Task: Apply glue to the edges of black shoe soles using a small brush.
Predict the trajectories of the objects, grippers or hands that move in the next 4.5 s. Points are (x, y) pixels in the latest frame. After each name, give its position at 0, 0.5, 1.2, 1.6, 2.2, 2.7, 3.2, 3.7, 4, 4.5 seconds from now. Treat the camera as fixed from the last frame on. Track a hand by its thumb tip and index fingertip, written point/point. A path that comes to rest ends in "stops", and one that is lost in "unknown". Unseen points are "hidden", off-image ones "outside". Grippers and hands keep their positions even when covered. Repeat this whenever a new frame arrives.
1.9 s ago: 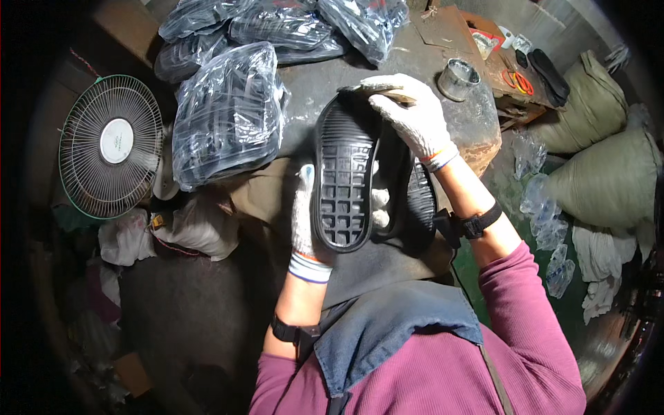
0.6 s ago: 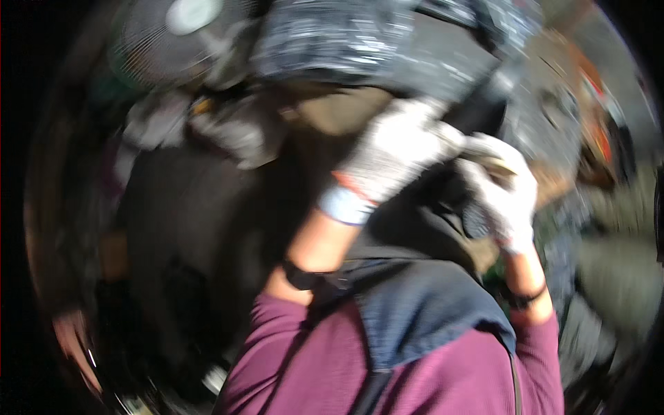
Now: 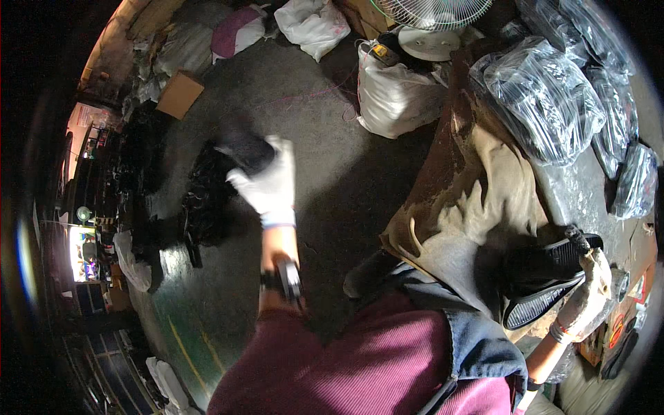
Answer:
small glue brush: (586, 252) (620, 271) (616, 285) (620, 299) (620, 246) (573, 278) (596, 284) (598, 273) (609, 251) (591, 250)
black shoe sole: (547, 259) (547, 259) (546, 240) (570, 208) (564, 252) (571, 235) (568, 239) (552, 244) (550, 253) (543, 241)
left hand: (237, 168)/(263, 146) (518, 203)/(524, 193) (529, 226)/(537, 214) (563, 191)/(568, 206) (569, 222)/(574, 264) (569, 211)/(586, 245) (571, 225)/(571, 232) (555, 219)/(559, 246) (559, 218)/(565, 266) (549, 215)/(559, 255)
right hand: (595, 266)/(592, 254) (617, 293)/(624, 283) (615, 287)/(615, 284) (625, 304)/(625, 294) (622, 257)/(626, 245) (574, 283)/(580, 272) (590, 285)/(594, 278) (596, 273)/(603, 265) (607, 246)/(613, 240) (587, 253)/(594, 245)

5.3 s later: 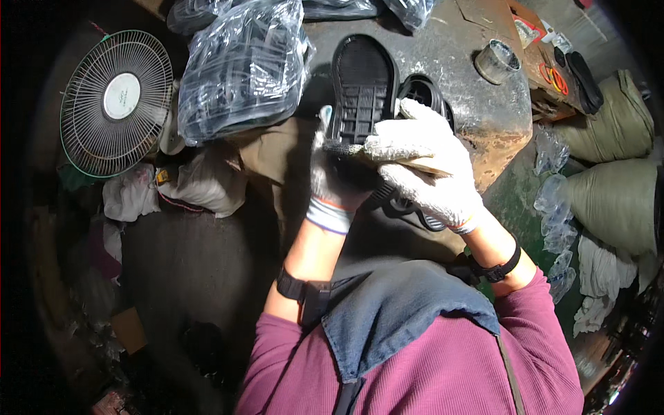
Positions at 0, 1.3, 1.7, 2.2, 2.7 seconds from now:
small glue brush: (379, 158) (387, 158) (406, 69) (397, 40) (400, 60)
black shoe sole: (359, 112) (349, 112) (365, 129) (368, 141) (360, 147)
left hand: (329, 120)/(372, 104) (335, 134)/(344, 119) (335, 144)/(370, 141) (324, 140)/(389, 147) (318, 143)/(379, 137)
right hand: (384, 172)/(372, 152) (387, 151)/(383, 140) (406, 72)/(408, 61) (393, 46)/(396, 40) (399, 65)/(398, 54)

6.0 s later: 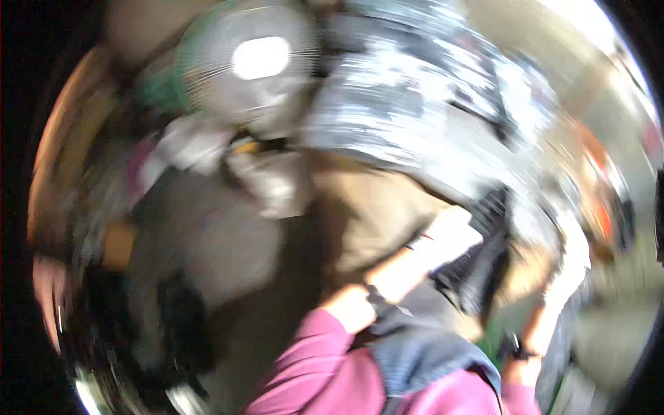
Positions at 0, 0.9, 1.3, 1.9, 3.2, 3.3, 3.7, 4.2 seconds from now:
small glue brush: hidden (582, 197) (583, 188) (545, 161) (531, 217) (540, 208) (534, 204) (529, 197)
black shoe sole: (479, 244) (468, 210) (452, 216) (485, 206) (472, 212) (471, 219) (465, 230) (464, 229)
left hand: (477, 239)/(465, 225) (462, 223)/(450, 195) (441, 207)/(455, 203) (457, 184)/(500, 207) (444, 189)/(473, 216) (446, 196)/(471, 223) (438, 202)/(471, 234) (442, 203)/(481, 234)
right hand: (548, 203)/(545, 190) (580, 194)/(582, 191) (587, 187)/(585, 184) (561, 168)/(555, 157) (532, 217)/(531, 207) (541, 207)/(541, 200) (533, 209)/(533, 200) (527, 198)/(530, 192)

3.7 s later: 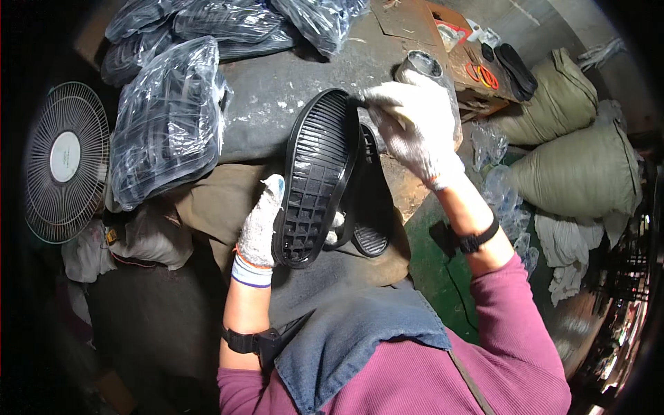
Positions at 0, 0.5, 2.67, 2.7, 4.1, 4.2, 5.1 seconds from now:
small glue brush: (376, 106) (365, 101) (353, 114) (352, 109) (298, 154) (298, 180) (297, 260)
black shoe sole: (315, 178) (312, 180) (298, 184) (300, 187) (291, 192) (291, 187) (253, 177)
left hand: (266, 174)/(323, 179) (269, 174)/(333, 173) (268, 198)/(306, 196) (270, 201)/(307, 198) (257, 199)/(314, 180) (256, 200)/(301, 174) (209, 189)/(252, 163)
right hand: (376, 111)/(371, 102) (364, 104)/(363, 95) (341, 118)/(346, 109) (342, 112)/(348, 104) (305, 165)/(297, 152) (303, 193)/(292, 178) (291, 273)/(272, 255)

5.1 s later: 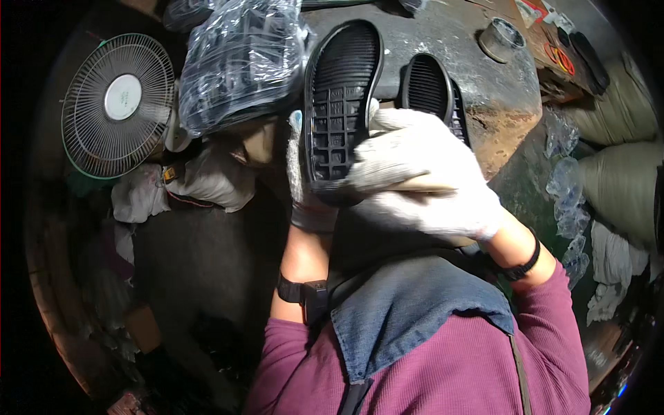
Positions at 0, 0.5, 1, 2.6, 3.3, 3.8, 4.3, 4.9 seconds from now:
small glue brush: (386, 187) (393, 59) (360, 164) hidden (523, 35) (511, 39) (503, 18) (437, 73)
black shoe sole: (339, 111) (365, 138) (349, 118) hidden hidden hidden hidden hidden
black shoe sole: (425, 104) (425, 104) (425, 104) (425, 104) (429, 120) (439, 96) (459, 37) (438, 72)
left hand: (290, 120)/(339, 99) (326, 126)/(385, 118) (303, 130)/(348, 114) (211, 230)/(212, 215) (399, 150)/(393, 138) (376, 135)/(390, 116) (369, 69)/(430, 73) (368, 93)/(422, 90)
right hand: (376, 201)/(361, 177) (383, 71)/(381, 62) (360, 177)/(347, 162) (482, 78)/(480, 62) (525, 36)/(524, 28) (500, 34)/(501, 34) (506, 30)/(500, 18) (445, 72)/(438, 63)

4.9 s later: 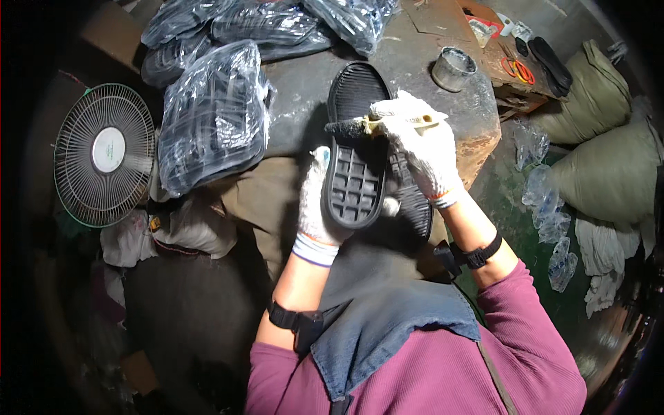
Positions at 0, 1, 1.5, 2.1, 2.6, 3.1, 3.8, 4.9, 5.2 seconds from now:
small glue brush: (379, 124) (405, 102) (383, 111) (357, 133) (360, 141) (337, 237) (339, 249) (352, 92) (367, 149)
black shoe sole: (357, 145) (355, 162) (355, 183) (340, 186) (327, 187) (316, 178) (296, 171) (327, 174) (322, 174)
left hand: (319, 151)/(369, 141) (330, 166)/(348, 153) (312, 176)/(365, 176) (307, 183)/(358, 176) (297, 187)/(347, 177) (293, 185)/(331, 169) (262, 175)/(315, 150) (308, 182)/(332, 172) (298, 193)/(328, 182)
right hand: (386, 122)/(379, 113) (405, 109)/(398, 101) (379, 114)/(367, 104) (357, 143)/(350, 132) (362, 145)/(357, 136) (347, 242)/(329, 230) (349, 250)/(330, 247) (353, 93)/(354, 85) (359, 148)/(359, 139)

